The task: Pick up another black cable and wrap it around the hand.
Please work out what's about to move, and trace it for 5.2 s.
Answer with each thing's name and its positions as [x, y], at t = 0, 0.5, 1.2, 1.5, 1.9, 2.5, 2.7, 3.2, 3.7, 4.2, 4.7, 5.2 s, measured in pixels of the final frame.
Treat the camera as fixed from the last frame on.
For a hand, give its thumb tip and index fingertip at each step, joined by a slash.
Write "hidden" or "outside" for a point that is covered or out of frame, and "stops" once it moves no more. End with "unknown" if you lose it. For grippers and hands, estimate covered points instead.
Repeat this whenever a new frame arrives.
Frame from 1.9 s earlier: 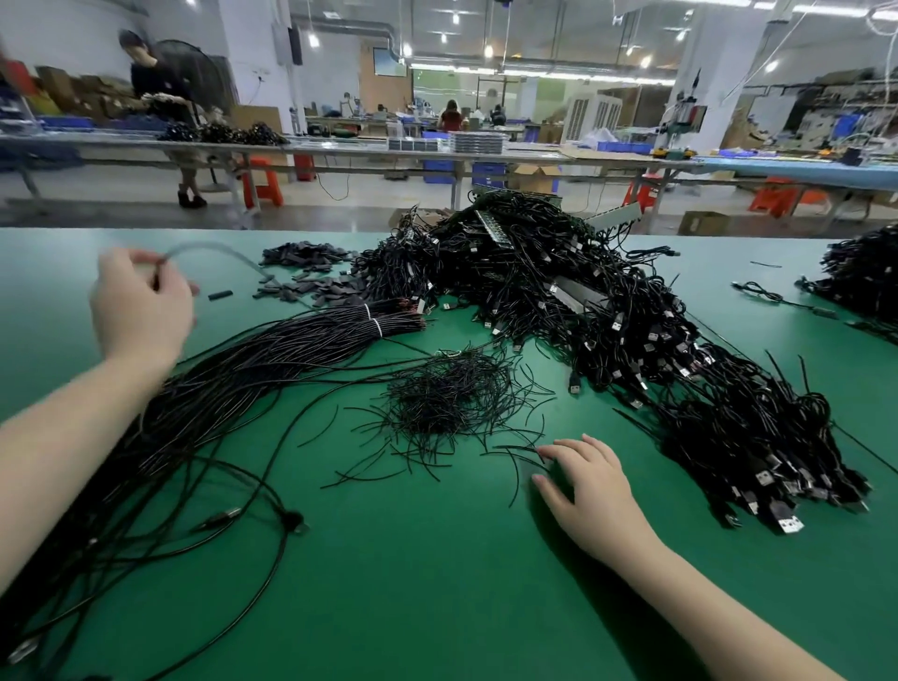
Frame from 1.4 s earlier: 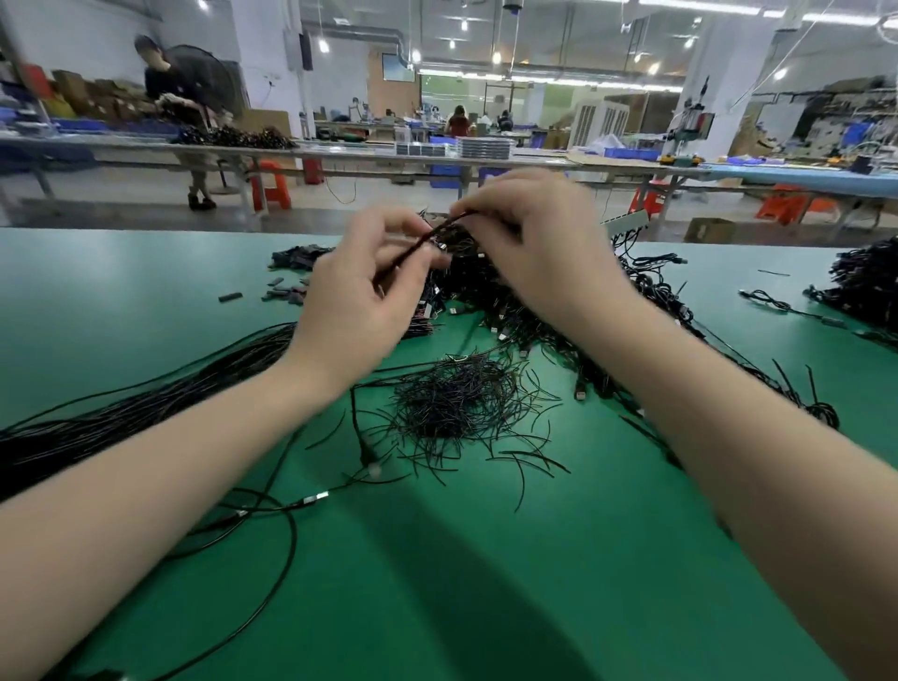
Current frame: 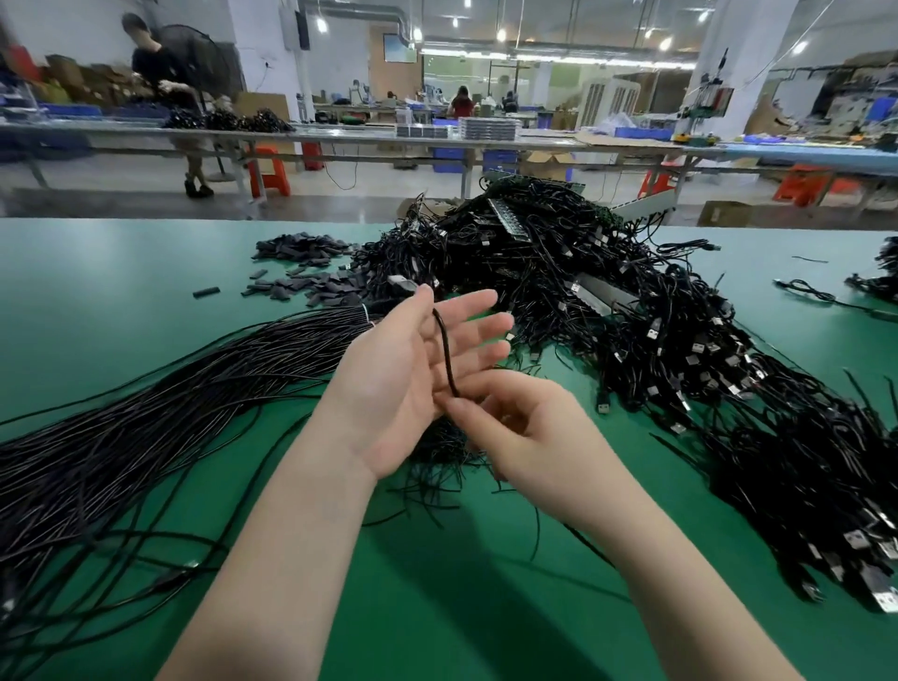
black USB cable: [450, 376] [466, 425] [516, 347] [446, 359] [479, 367] [478, 397] [461, 363] [490, 389] [517, 364] [531, 468] [492, 463] [422, 301]
left hand: [431, 291]/[504, 308] [498, 309]/[561, 328] [507, 337]/[554, 362] [443, 267]/[532, 298] [485, 323]/[535, 348] [503, 351]/[539, 408] [468, 298]/[516, 319] [511, 307]/[532, 352] [492, 320]/[484, 369] [545, 483]/[555, 422] [469, 485]/[444, 473] [426, 268]/[461, 282]
right hand: [445, 399]/[442, 410] [451, 459]/[436, 489] [534, 358]/[503, 392] [468, 438]/[478, 489] [536, 363]/[493, 385] [535, 355]/[516, 400] [509, 381]/[474, 413] [475, 424]/[479, 414] [507, 381]/[498, 405] [518, 469]/[544, 509] [515, 436]/[506, 485] [534, 455]/[549, 451]

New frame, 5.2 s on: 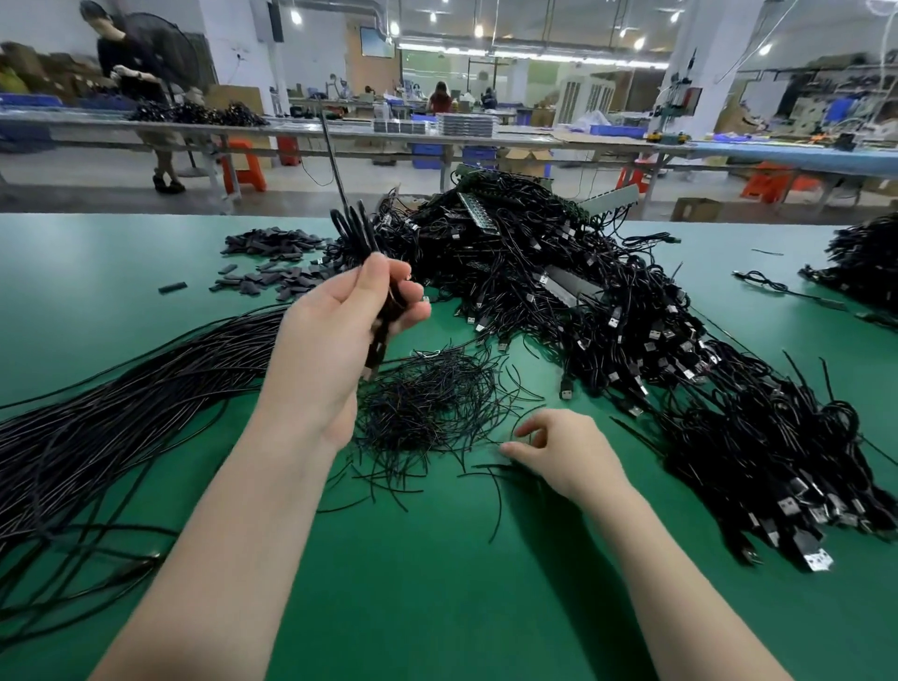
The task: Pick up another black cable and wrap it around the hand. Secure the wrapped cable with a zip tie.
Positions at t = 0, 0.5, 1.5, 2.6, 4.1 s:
black USB cable: [376, 288] [394, 286] [473, 357] [560, 436] [472, 352]
black twist tie: [514, 447] [507, 427] [478, 375] [550, 429] [479, 352]
left hand: [380, 256]/[413, 269] [401, 284]/[424, 305] [467, 358]/[430, 398] [557, 454]/[567, 481] [467, 341]/[478, 364]
right hand: [499, 440]/[514, 436] [510, 424]/[513, 436] [490, 370]/[490, 371] [548, 432]/[551, 432] [481, 354]/[489, 359]

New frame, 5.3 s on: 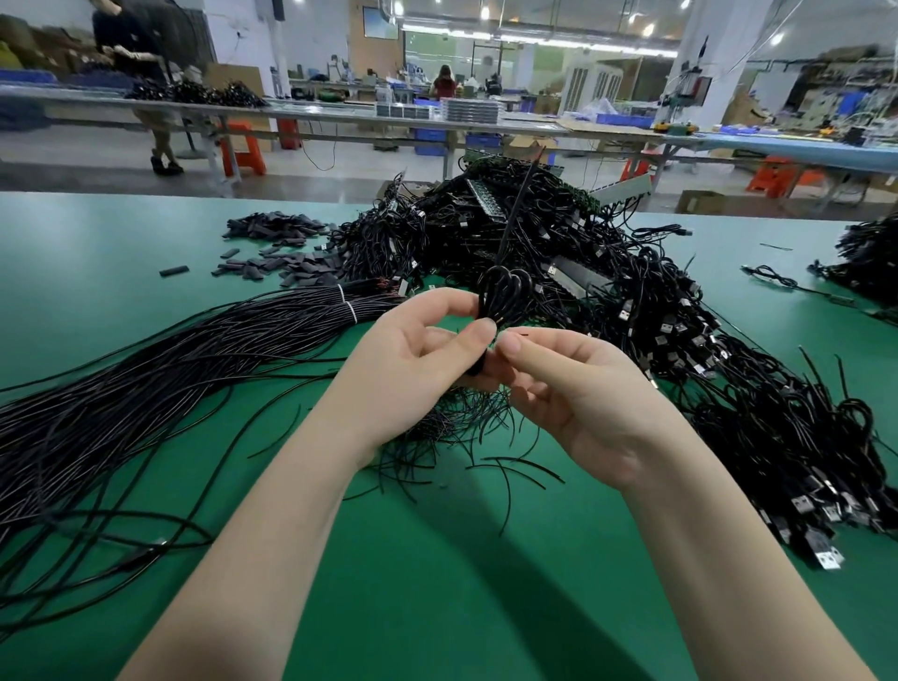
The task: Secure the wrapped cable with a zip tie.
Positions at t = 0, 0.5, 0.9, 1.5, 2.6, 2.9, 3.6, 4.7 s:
black USB cable: [494, 312] [476, 333] [468, 301] [481, 326] [454, 461] [462, 454] [464, 451] [459, 465]
black twist tie: [495, 337] [482, 337] [479, 315] [488, 340] [468, 438] [473, 437] [470, 439] [465, 451]
left hand: [495, 323]/[496, 315] [476, 327]/[486, 353] [462, 309]/[478, 312] [478, 328]/[496, 336] [465, 431]/[476, 447] [460, 428]/[458, 419] [462, 435]/[459, 415] [452, 437]/[476, 438]
right hand: [504, 343]/[485, 343] [491, 342]/[491, 340] [510, 309]/[503, 312] [484, 346]/[487, 353] [487, 446]/[482, 436] [479, 429]/[474, 451] [478, 443]/[475, 449] [470, 460]/[474, 447]

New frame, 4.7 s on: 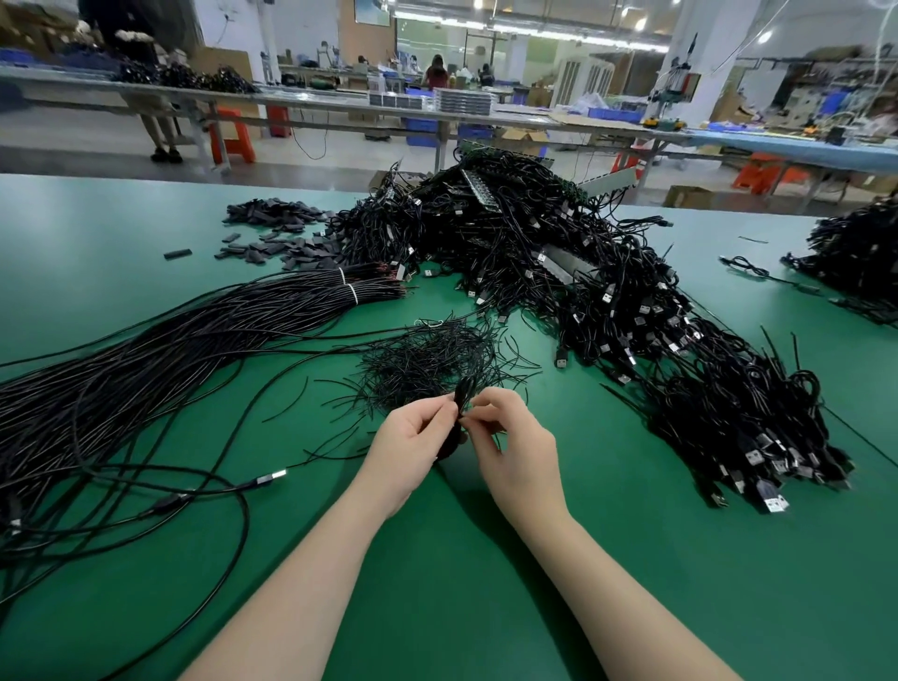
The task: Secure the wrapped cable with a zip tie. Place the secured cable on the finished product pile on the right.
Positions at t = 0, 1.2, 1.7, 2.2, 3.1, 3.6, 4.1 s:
black USB cable: [456, 425] [544, 363] hidden hidden hidden hidden hidden
black USB cable: hidden hidden hidden [308, 337] [281, 46] [413, 131] [528, 355]
left hand: [450, 402]/[472, 402] [441, 385]/[462, 383] [453, 406]/[471, 396] [273, 343]/[297, 325] [229, 32]/[221, 15] [346, 231]/[359, 206] [355, 264]/[351, 284]
right hand: [466, 421]/[470, 407] [552, 357]/[538, 357] [693, 370]/[751, 344] [531, 425]/[537, 402] [546, 414]/[545, 386] [520, 58]/[504, 36] [703, 475]/[713, 492]

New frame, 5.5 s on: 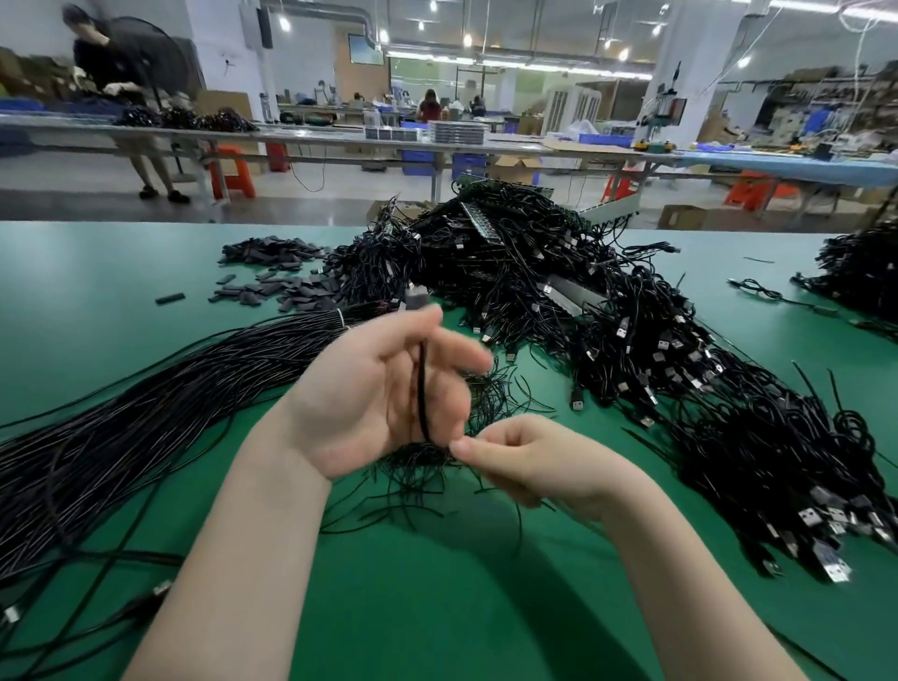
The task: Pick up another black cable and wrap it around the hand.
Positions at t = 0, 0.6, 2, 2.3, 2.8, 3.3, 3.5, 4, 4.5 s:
black USB cable: [424, 407] [422, 384] [454, 386] [474, 388] [497, 477] [496, 502] [498, 503] [481, 528] [430, 430]
left hand: [443, 308]/[489, 368] [453, 300]/[479, 358] [463, 308]/[486, 344] [474, 334]/[497, 361] [490, 475]/[516, 411] [496, 497]/[475, 479] [498, 498]/[476, 479] [497, 516]/[484, 557] [426, 432]/[442, 466]
right hand: [440, 450]/[492, 482] [459, 440]/[491, 482] [469, 371]/[439, 397] [449, 399]/[453, 401] [474, 451]/[490, 484] [481, 489]/[495, 526] [485, 489]/[498, 524] [503, 518]/[493, 509] [478, 492]/[487, 473]

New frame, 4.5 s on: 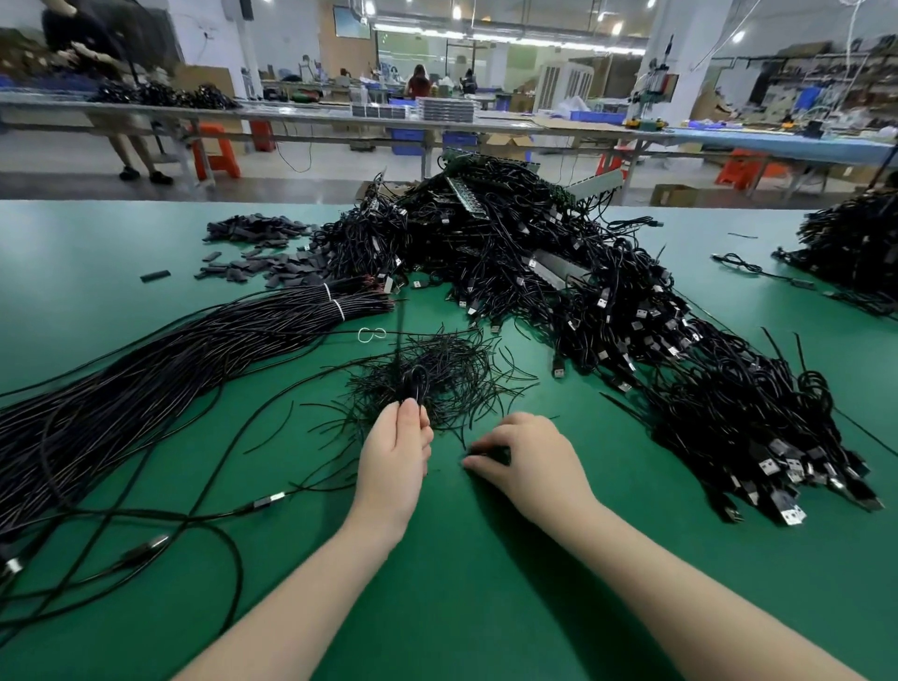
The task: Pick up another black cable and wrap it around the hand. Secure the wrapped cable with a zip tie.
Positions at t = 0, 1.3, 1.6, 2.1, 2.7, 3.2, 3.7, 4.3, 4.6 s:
black USB cable: [413, 393] [420, 401] [429, 402] [459, 419] [522, 463] [459, 420] [465, 428] [474, 430] [478, 437]
black twist tie: hidden [505, 411] [503, 374] [439, 424] [500, 448] [467, 437] [469, 448] stops
left hand: [409, 395]/[424, 427] [424, 405]/[438, 434] [430, 408]/[441, 434] [438, 433]/[438, 447] [512, 476]/[488, 500] [445, 414]/[458, 446] [446, 426]/[459, 442] [448, 429]/[458, 443] [453, 434]/[460, 454]
right hand: [461, 453]/[469, 436] [516, 406]/[511, 403] [505, 377]/[505, 379] [444, 429]/[444, 430] [503, 448]/[502, 448] [462, 439]/[466, 451] [467, 452]/[466, 467] [457, 447]/[455, 461] [457, 457]/[466, 473]

